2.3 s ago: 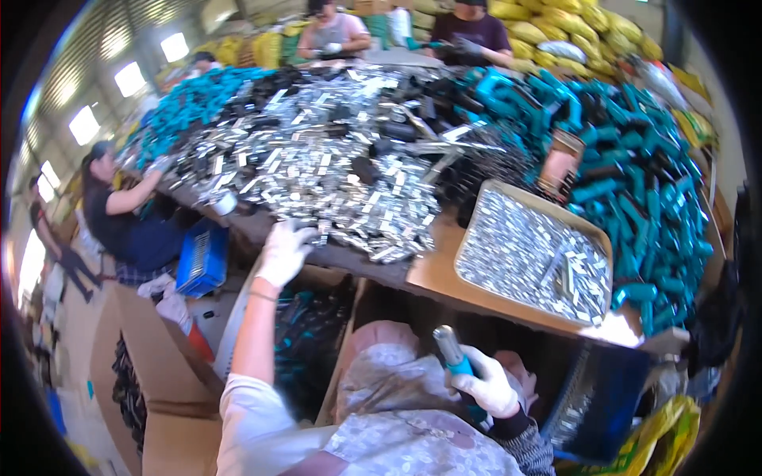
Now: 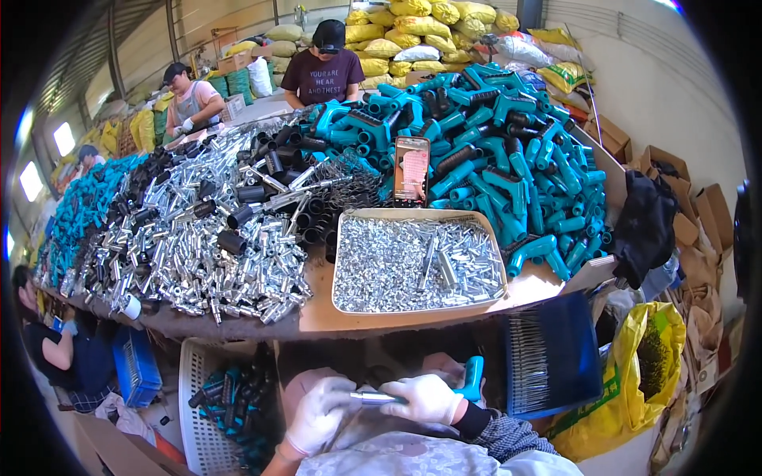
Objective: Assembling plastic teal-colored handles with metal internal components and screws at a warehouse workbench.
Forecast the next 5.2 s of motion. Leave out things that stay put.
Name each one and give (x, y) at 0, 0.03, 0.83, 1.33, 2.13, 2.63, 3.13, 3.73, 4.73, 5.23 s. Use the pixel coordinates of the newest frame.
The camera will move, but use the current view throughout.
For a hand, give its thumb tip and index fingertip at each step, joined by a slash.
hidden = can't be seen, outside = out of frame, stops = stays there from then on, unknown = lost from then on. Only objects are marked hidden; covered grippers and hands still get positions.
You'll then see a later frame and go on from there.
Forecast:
teal plastic spray-gun handle: (458, 388) (458, 388) (439, 413) (402, 397) (387, 384) (369, 383) (364, 389) (368, 389) (313, 376) (278, 365)
left hand: (352, 407)/(354, 395) (353, 408)/(355, 395) (365, 410)/(360, 401) (359, 405)/(355, 402) (379, 389)/(362, 354) (362, 405)/(350, 379) (380, 396)/(372, 382) (377, 396)/(367, 385) (381, 383)/(375, 378) (280, 388)/(266, 366)
right hand: (383, 410)/(383, 391) (383, 410)/(384, 390) (392, 414)/(383, 407) (435, 183)/(425, 165) (371, 390)/(365, 371) (404, 336)/(400, 337) (372, 324)/(369, 323) (366, 322)/(365, 320) (367, 362)/(367, 358) (418, 343)/(408, 344)

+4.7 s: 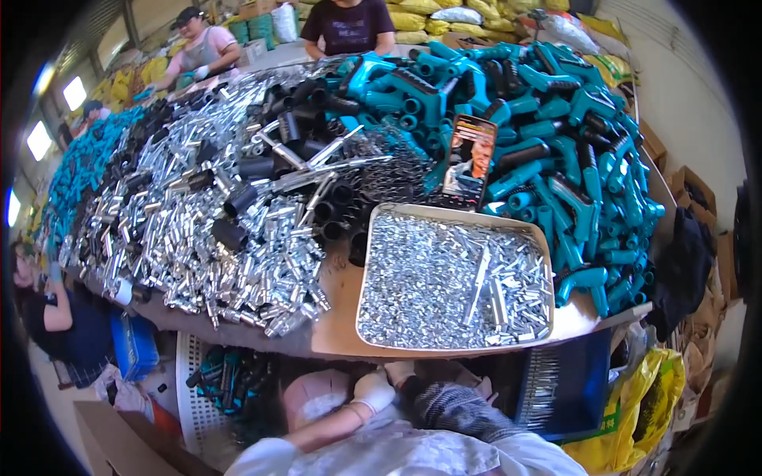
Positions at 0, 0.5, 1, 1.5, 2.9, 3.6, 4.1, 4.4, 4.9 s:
teal plastic spray-gun handle: (322, 381) (285, 373) (189, 349) hidden hidden hidden hidden hidden hidden
white perforated plastic basket: (226, 393) (226, 393) (237, 397) (247, 395) (264, 424) stops
metal valve body: hidden hidden hidden hidden hidden (274, 238) (291, 182) (306, 190) (311, 198)
left hand: (390, 380)/(384, 372) (286, 398)/(271, 371) (195, 356)/(184, 341) (200, 366)/(198, 358) (308, 204)/(304, 201) (258, 231)/(255, 224) (299, 183)/(300, 191) (302, 196)/(301, 193) (298, 204)/(294, 202)
right hand: (378, 353)/(378, 347) (435, 344)/(424, 340) (419, 359)/(413, 358) (398, 372)/(392, 370) (363, 410)/(345, 407) (377, 387)/(355, 385) stops

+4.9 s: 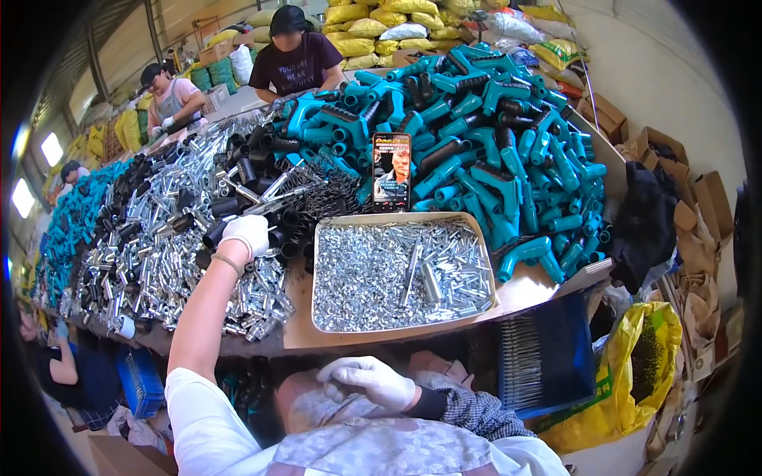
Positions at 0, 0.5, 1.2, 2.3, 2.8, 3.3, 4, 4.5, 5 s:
metal valve body: (270, 228) (313, 349) (321, 371) (345, 386) (346, 376) (318, 376) (341, 376) (354, 386) (362, 374)
shiny metal tube: hidden hidden hidden (278, 275) (272, 305) (281, 365) (297, 359) (334, 390) (336, 382)
left hand: (259, 235)/(257, 235) (302, 341)/(295, 329) (296, 354)/(323, 352) (283, 286)/(273, 279) (281, 311)/(281, 301) (246, 339)/(256, 333) (268, 345)/(277, 333) (348, 398)/(355, 374) (351, 390)/(345, 373)
right hand: (338, 372)/(320, 378) (339, 356)/(316, 354) (338, 371)/(318, 373) (339, 365)/(321, 372) (347, 354)/(324, 359) (335, 382)/(320, 367) (342, 381)/(328, 359) (363, 379)/(347, 374) (379, 364)/(364, 364)

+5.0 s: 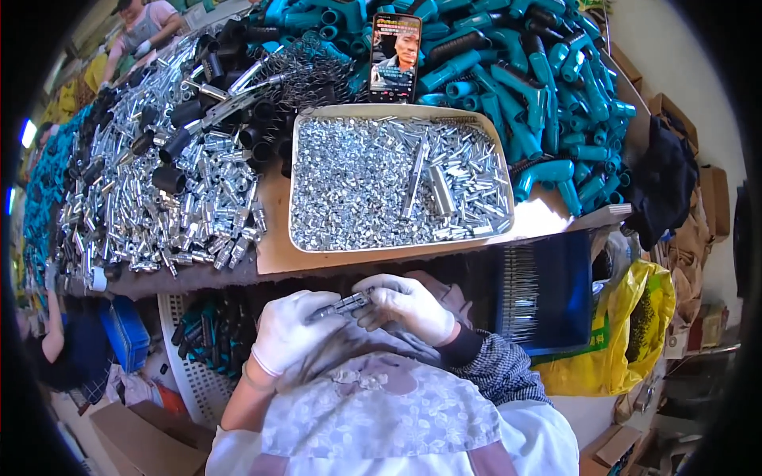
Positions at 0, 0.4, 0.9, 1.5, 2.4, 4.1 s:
metal valve body: (355, 302) (364, 307) (381, 318) (393, 311) (400, 280) (370, 310)
shiny metal tube: (324, 313) (331, 318) (355, 323) (366, 321) (375, 301) (333, 327)
left hand: (341, 322)/(335, 302) (344, 331)/(345, 305) (366, 336)/(369, 316) (377, 339)/(372, 315) (385, 320)/(376, 287) (349, 334)/(344, 309)
right hand: (376, 291)/(356, 288) (382, 302)/(364, 297) (407, 314)/(397, 309) (509, 238)/(507, 232) (435, 297)/(430, 287) (420, 299)/(417, 290)

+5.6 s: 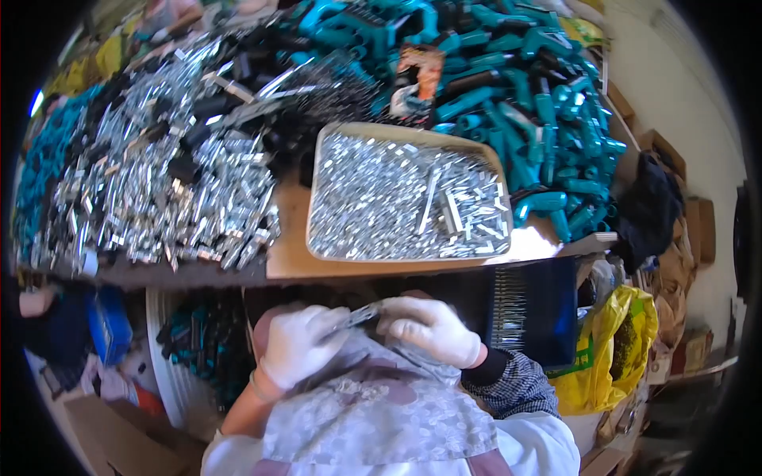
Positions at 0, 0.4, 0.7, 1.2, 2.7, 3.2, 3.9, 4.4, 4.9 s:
shiny metal tube: (337, 327) (329, 326) (336, 325) (325, 328) (347, 355) (343, 360) (351, 359) hidden hidden
teal plastic spray-gun handle: hidden hidden (512, 135) (501, 135) (380, 344) (379, 351) (381, 351) (376, 353) (397, 334)
left hand: (345, 334)/(345, 316) (337, 334)/(336, 314) (345, 336)/(343, 316) (342, 333)/(338, 314) (368, 368)/(371, 331) (371, 372)/(369, 338) (383, 373)/(380, 331) (391, 370)/(395, 329) (392, 355)/(390, 328)
right hand: (395, 325)/(382, 312) (498, 188)/(492, 176) (501, 134)/(502, 132) (511, 142)/(519, 125) (393, 346)/(382, 320) (393, 353)/(381, 324) (395, 349)/(379, 320) (389, 351)/(373, 316) (419, 285)/(411, 270)

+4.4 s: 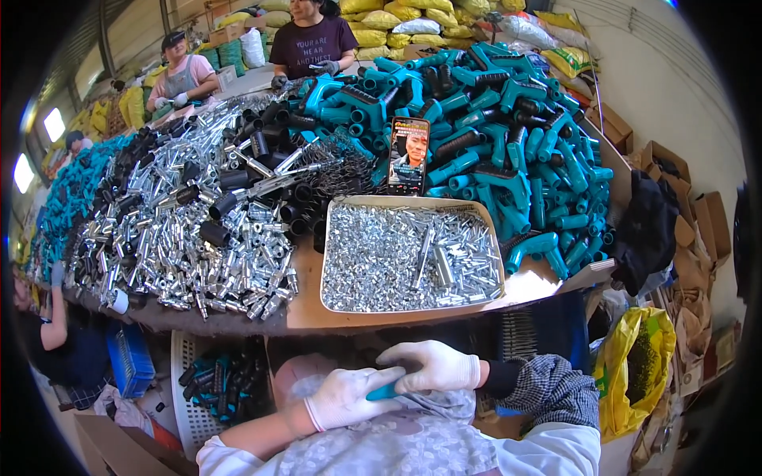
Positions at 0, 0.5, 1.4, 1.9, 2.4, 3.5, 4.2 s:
teal plastic spray-gun handle: (385, 392) (405, 376) (365, 372) (364, 376) (369, 382) (379, 352) (364, 356)
small metal screw nut: hidden hidden hidden hidden hidden (394, 285) (372, 354)
left hand: (398, 407)/(402, 371) (400, 395)/(398, 371) (371, 387)/(365, 361) (373, 386)/(366, 363) (375, 392)/(367, 372) (366, 375)/(366, 340) (367, 374)/(360, 319)
right hand: (395, 390)/(382, 360) (421, 331)/(415, 319) (387, 360)/(386, 351) (377, 372)/(377, 360) (378, 388)/(388, 373) (397, 285)/(398, 274) (377, 365)/(369, 342)

